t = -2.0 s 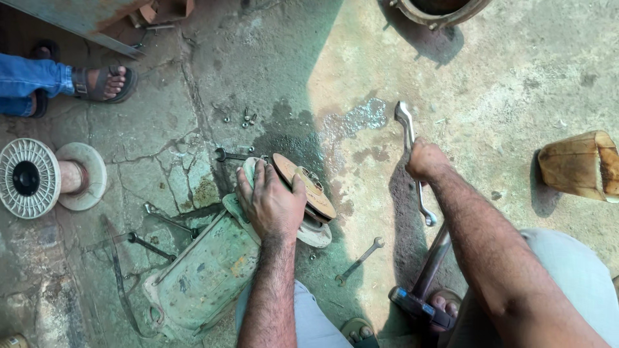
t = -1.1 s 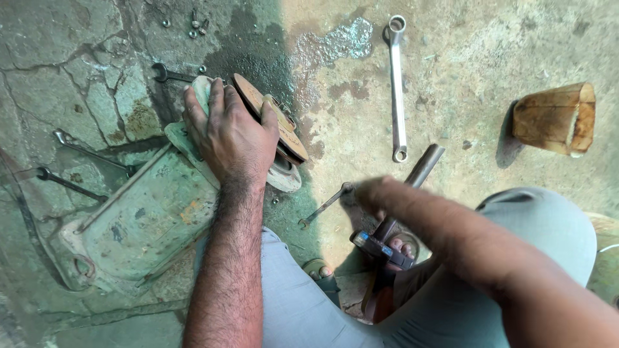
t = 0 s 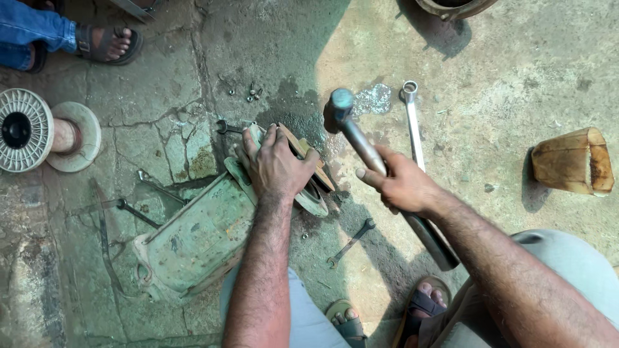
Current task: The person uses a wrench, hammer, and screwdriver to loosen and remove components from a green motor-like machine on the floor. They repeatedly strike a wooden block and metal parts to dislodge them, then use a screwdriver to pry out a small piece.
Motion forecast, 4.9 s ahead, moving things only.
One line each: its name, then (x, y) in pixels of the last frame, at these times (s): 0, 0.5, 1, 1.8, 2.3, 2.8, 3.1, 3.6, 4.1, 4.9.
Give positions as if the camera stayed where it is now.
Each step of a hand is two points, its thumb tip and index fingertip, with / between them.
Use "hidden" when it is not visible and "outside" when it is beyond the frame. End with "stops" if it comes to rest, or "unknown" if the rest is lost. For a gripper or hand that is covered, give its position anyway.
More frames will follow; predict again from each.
metal-handled hammer with blue head: (385, 176) (362, 182) (365, 187) (365, 177) (366, 178) (363, 188) (375, 177) (388, 167) (396, 188) (367, 189)
left hand: (312, 152)/(275, 131) (320, 183)/(278, 129) (321, 183)/(277, 127) (320, 182)/(276, 127) (320, 182)/(278, 127) (320, 181)/(278, 127) (319, 182)/(278, 125) (311, 182)/(287, 144) (321, 188)/(276, 122) (315, 183)/(273, 121)
right hand: (360, 178)/(367, 158) (342, 176)/(348, 139) (348, 174)/(351, 141) (351, 171)/(357, 135) (351, 167)/(356, 133) (348, 174)/(352, 143) (353, 161)/(359, 128) (359, 149)/(365, 111) (360, 164)/(363, 127) (343, 170)/(347, 141)

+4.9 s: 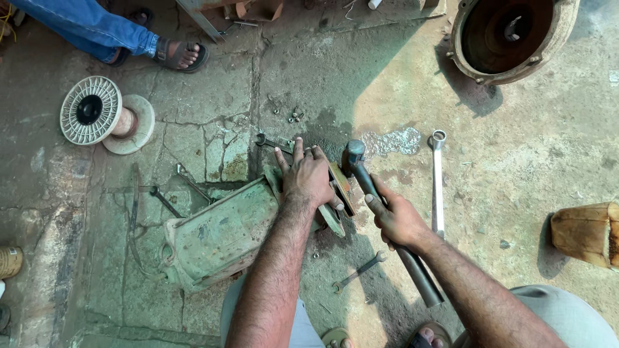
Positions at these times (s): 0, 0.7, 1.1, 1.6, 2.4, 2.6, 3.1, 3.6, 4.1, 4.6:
metal-handled hammer with blue head: (389, 218) (393, 196) (393, 215) (391, 213) (398, 201) (384, 199) (424, 216) (455, 207) (442, 217) (412, 179)
left hand: (338, 207)/(312, 144) (337, 200)/(314, 145) (340, 205)/(313, 145) (340, 207)/(313, 145) (340, 208)/(313, 146) (340, 206)/(313, 148) (336, 207)/(318, 150) (340, 207)/(321, 156) (341, 215)/(312, 151) (349, 204)/(315, 148)
right hand: (367, 199)/(374, 174) (386, 185)/(396, 153) (381, 194)/(392, 168) (375, 198)/(382, 171) (390, 188)/(401, 162) (386, 200)/(391, 163) (392, 190)/(402, 158) (399, 182)/(411, 153) (380, 202)/(389, 170) (398, 179)/(412, 143)

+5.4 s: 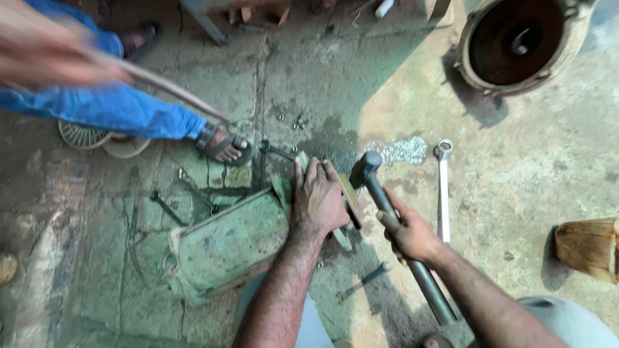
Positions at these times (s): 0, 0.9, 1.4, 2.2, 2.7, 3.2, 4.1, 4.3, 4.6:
metal-handled hammer with blue head: (401, 237) (437, 223) (489, 232) stops
stained cut plastic oil container: (588, 248) (588, 248) (588, 248) (588, 248) (595, 247) (594, 203) (391, 185) (407, 184) (410, 190)
left hand: (354, 215)/(322, 159) (345, 222)/(323, 161) (361, 236)/(337, 172) (349, 219)/(325, 169) (349, 190)/(324, 157) (345, 189)/(320, 160) stops
right hand: (381, 212)/(389, 182) (439, 219)/(445, 218) (375, 226)/(369, 238) (388, 201)/(393, 216) (584, 235)/outside (573, 215)/(588, 232) (404, 197)/(407, 195) (413, 196)/(422, 198) (400, 209)/(408, 199)

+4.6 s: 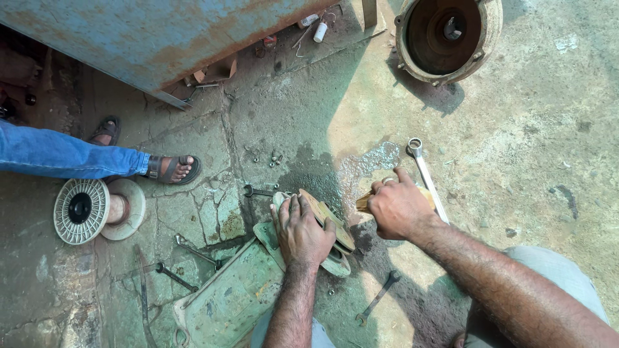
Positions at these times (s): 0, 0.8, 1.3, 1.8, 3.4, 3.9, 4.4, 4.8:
stained cut plastic oil container: (389, 200) (388, 205) (444, 171) (536, 148) hidden hidden hidden hidden
rusty impeller disc of green motor: (328, 220) (328, 221) (327, 221) (328, 222) hidden hidden (322, 202) (331, 212)
left hand: (325, 218)/(296, 194) (325, 220)/(296, 195) (325, 221)/(296, 196) (323, 220)/(295, 196) (325, 208)/(300, 186) (320, 189)/(299, 179) (326, 208)/(297, 187) (327, 205)/(300, 184)
right hand: (385, 222)/(390, 209) (380, 225)/(387, 213) (462, 182)/(470, 172) (535, 174)/(571, 168) unknown

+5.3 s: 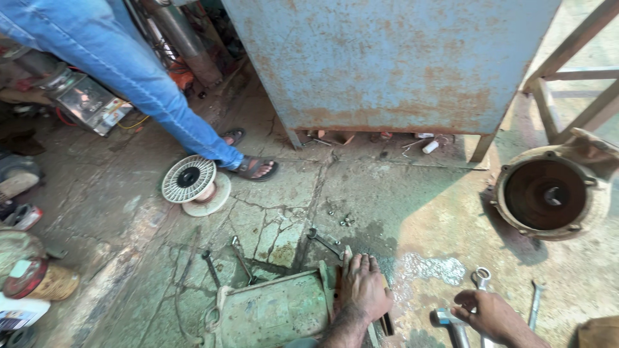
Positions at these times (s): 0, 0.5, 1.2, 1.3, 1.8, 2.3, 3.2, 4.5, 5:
large silver ring wrench: (482, 286) (482, 286) (482, 286) (493, 334) (490, 328) (491, 328) outside outside (429, 329)
rusty impeller disc of green motor: (385, 304) (386, 285) (387, 299) (387, 299) (386, 297) (387, 300) (389, 303) (389, 308) (388, 309)
right hand: (446, 306)/(452, 302) (447, 306)/(455, 299) (493, 319)/(496, 316) (486, 331)/(494, 325) (487, 340)/(498, 333) (477, 329)/(476, 330) (440, 347)/outside outside (427, 340)/(431, 334)

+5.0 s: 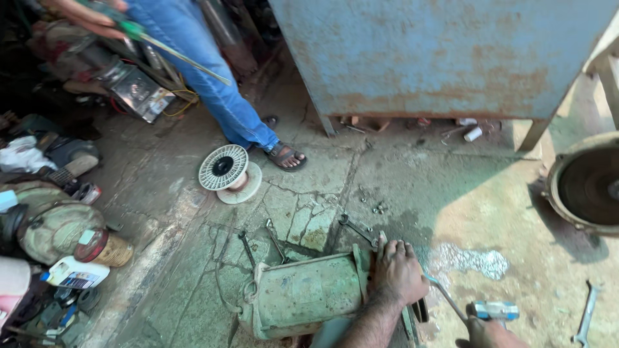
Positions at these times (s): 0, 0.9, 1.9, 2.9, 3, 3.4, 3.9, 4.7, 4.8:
large silver ring wrench: (464, 319) (489, 346) (484, 345) outside stops
long green-handled screwdriver: (150, 40) (211, 79) (390, 241) (395, 241) (393, 241) (398, 251) stops
left hand: (425, 278)/(405, 242) (214, 69)/(205, 65) (422, 241)/(414, 259) (404, 220)/(388, 210) (402, 220)/(390, 217) (406, 225)/(396, 228) (405, 214)/(383, 190) (407, 217)/(401, 206) (409, 217)/(401, 201)
right hand: (461, 331)/(466, 325) outside outside outside outside outside outside outside outside

